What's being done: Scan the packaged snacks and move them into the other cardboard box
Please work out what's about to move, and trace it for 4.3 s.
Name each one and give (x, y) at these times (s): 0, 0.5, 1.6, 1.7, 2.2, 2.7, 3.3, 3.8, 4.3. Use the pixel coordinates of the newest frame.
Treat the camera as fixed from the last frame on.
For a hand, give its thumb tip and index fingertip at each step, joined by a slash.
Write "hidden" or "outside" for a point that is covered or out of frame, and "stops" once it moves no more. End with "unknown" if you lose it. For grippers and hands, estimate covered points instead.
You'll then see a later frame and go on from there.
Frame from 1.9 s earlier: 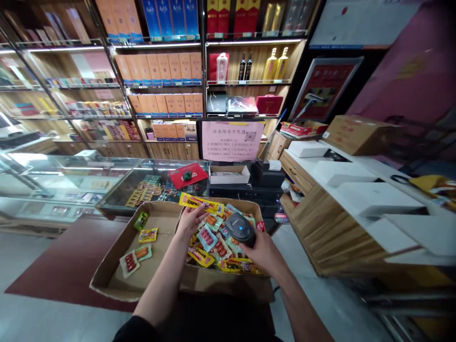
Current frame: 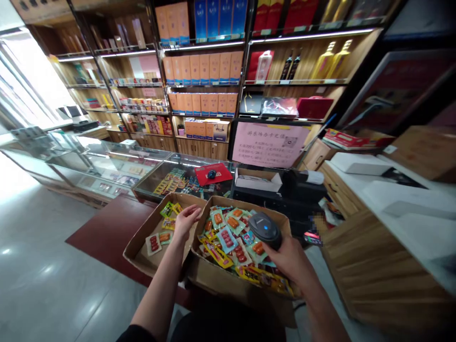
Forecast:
dark handheld barcode scanner: (265, 229) (291, 245) (284, 247) (284, 245) (281, 241) (267, 229) (283, 241) (296, 257) (284, 260)
lime green snack packet: hidden hidden (254, 209) (257, 212) (260, 215) (192, 201) hidden hidden hidden
left hand: (201, 209)/(197, 206) (246, 216)/(242, 209) (255, 211)/(249, 208) (258, 215)/(254, 210) (259, 219)/(258, 214) (191, 202)/(189, 198) (233, 220)/(231, 213) (258, 263)/(266, 246) (247, 224)/(242, 221)
right hand: (264, 241)/(265, 238) (292, 258)/(289, 250) (284, 261)/(282, 248) (284, 260)/(282, 247) (281, 258)/(278, 243) (266, 241)/(267, 236) (279, 251)/(282, 248) (295, 273)/(293, 264) (287, 279)/(282, 266)

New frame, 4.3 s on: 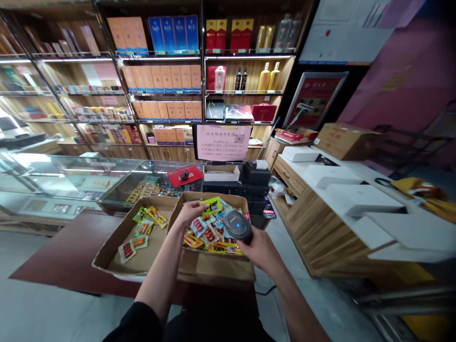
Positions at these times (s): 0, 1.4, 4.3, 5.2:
dark handheld barcode scanner: (237, 225) (232, 212) (228, 208) (234, 220)
left hand: (210, 206)/(208, 206) (141, 207)/(141, 207) (140, 198)/(142, 199) (210, 222)/(209, 212)
right hand: (240, 238)/(237, 230) (231, 222)/(233, 220) (226, 216)/(228, 217) (235, 230)/(237, 222)

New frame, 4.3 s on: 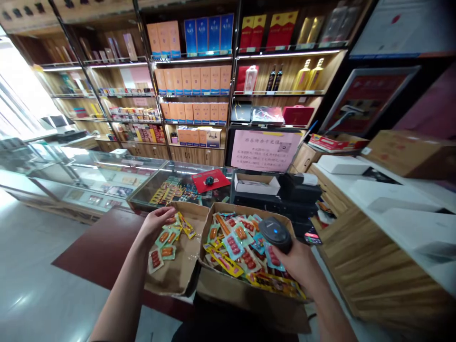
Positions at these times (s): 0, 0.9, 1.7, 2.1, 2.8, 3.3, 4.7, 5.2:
dark handheld barcode scanner: (275, 234) (286, 251) (306, 273) (303, 267) (296, 264) (276, 241) (273, 246) (277, 247)
lime green snack packet: hidden hidden (245, 220) (247, 223) (244, 222) hidden (185, 216) (185, 216)
small yellow snack packet: hidden hidden hidden hidden hidden hidden (239, 212) (246, 221)
left hand: (175, 210)/(175, 209) (247, 244)/(244, 231) (261, 228)/(253, 225) (267, 236)/(256, 225) (258, 235)/(248, 228) (173, 220)/(169, 218) (245, 218)/(240, 213) (250, 223)/(239, 218)
right hand: (274, 244)/(275, 245) (288, 266)/(289, 254) (314, 297)/(301, 276) (310, 289)/(301, 270) (300, 284)/(293, 265) (275, 252)/(276, 249) (272, 258)/(273, 251) (280, 262)/(278, 253)

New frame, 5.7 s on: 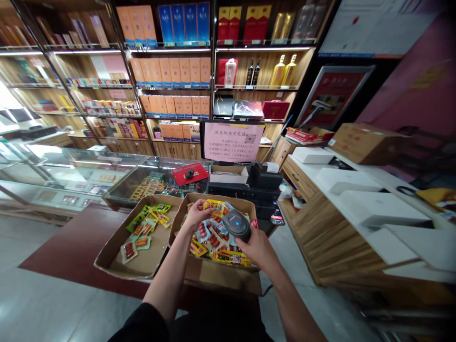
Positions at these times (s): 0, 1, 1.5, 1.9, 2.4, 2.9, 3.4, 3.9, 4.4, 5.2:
dark handheld barcode scanner: (237, 224) (228, 217) (237, 222) (250, 232) (251, 230) (237, 228) (228, 225) (227, 223) (226, 220) (261, 228)
light blue sausage packet: hidden hidden hidden (229, 222) (226, 218) (211, 209) (205, 208) (204, 208) (146, 229) (146, 229)
left hand: (216, 210)/(208, 205) (136, 219)/(132, 218) (200, 212)/(199, 206) (223, 229)/(231, 218) (223, 223)/(229, 216) (212, 209)/(205, 206) (202, 208)/(197, 207) (199, 208)/(194, 207) (144, 221)/(141, 222) (238, 242)/(239, 230)
right hand: (238, 237)/(238, 230) (227, 226)/(231, 225) (233, 231)/(238, 226) (248, 242)/(250, 237) (250, 241)/(250, 235) (238, 240)/(238, 233) (228, 237)/(228, 226) (229, 236)/(228, 226) (227, 230)/(228, 226) (259, 240)/(260, 233)

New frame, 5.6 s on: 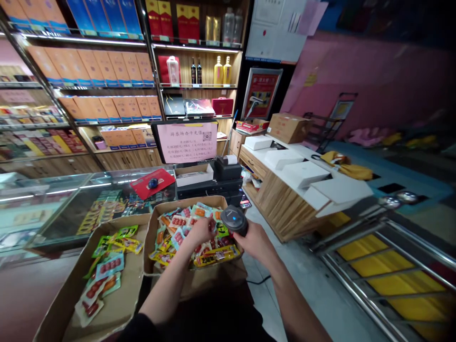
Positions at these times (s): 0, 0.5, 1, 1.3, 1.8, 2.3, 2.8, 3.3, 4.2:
dark handheld barcode scanner: (234, 220) (208, 221) (202, 223) (203, 222) (209, 220) (214, 217) (250, 225) (252, 233) (206, 236)
light blue sausage packet: (212, 225) (174, 212) (172, 218) (174, 218) (123, 241) hidden hidden hidden hidden
lime green snack packet: (222, 230) (222, 230) (222, 230) (222, 230) (222, 230) (222, 230) (222, 230) (220, 220) (176, 225)
left hand: (213, 235)/(215, 227) (172, 214)/(169, 213) (171, 218)/(168, 216) (173, 219)/(169, 215) (120, 243)/(119, 243) (112, 258)/(111, 257) (215, 228)/(211, 221) (222, 236)/(218, 218) (179, 225)/(176, 221)
right hand: (236, 231)/(234, 225) (210, 234)/(208, 225) (206, 236)/(203, 227) (206, 237)/(205, 228) unknown

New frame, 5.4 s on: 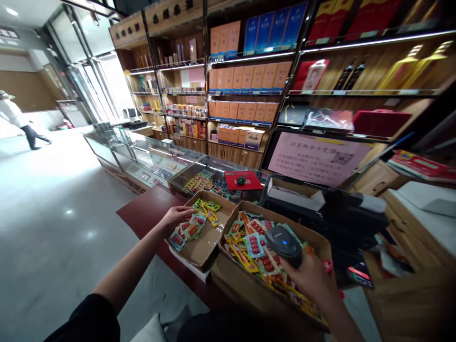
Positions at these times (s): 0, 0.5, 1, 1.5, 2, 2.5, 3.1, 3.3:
dark handheld barcode scanner: (284, 243) (346, 274) (371, 303) (344, 280) (286, 249) (283, 249) (313, 268) (319, 274)
lime green snack packet: hidden hidden hidden (287, 228) (263, 216) (261, 214) hidden hidden
left hand: (195, 210)/(194, 210) (278, 229)/(275, 226) (305, 266)/(319, 258) (289, 230)/(285, 225) (262, 216)/(257, 212) (261, 215)/(256, 210) (236, 211)/(232, 211) (262, 231)/(262, 229)
right hand: (282, 255)/(285, 252) (334, 283)/(335, 279) (360, 313)/(358, 296) (334, 291)/(334, 283) (281, 260)/(283, 245) (279, 259)/(283, 247) (306, 277)/(311, 275) (312, 283)/(314, 279)

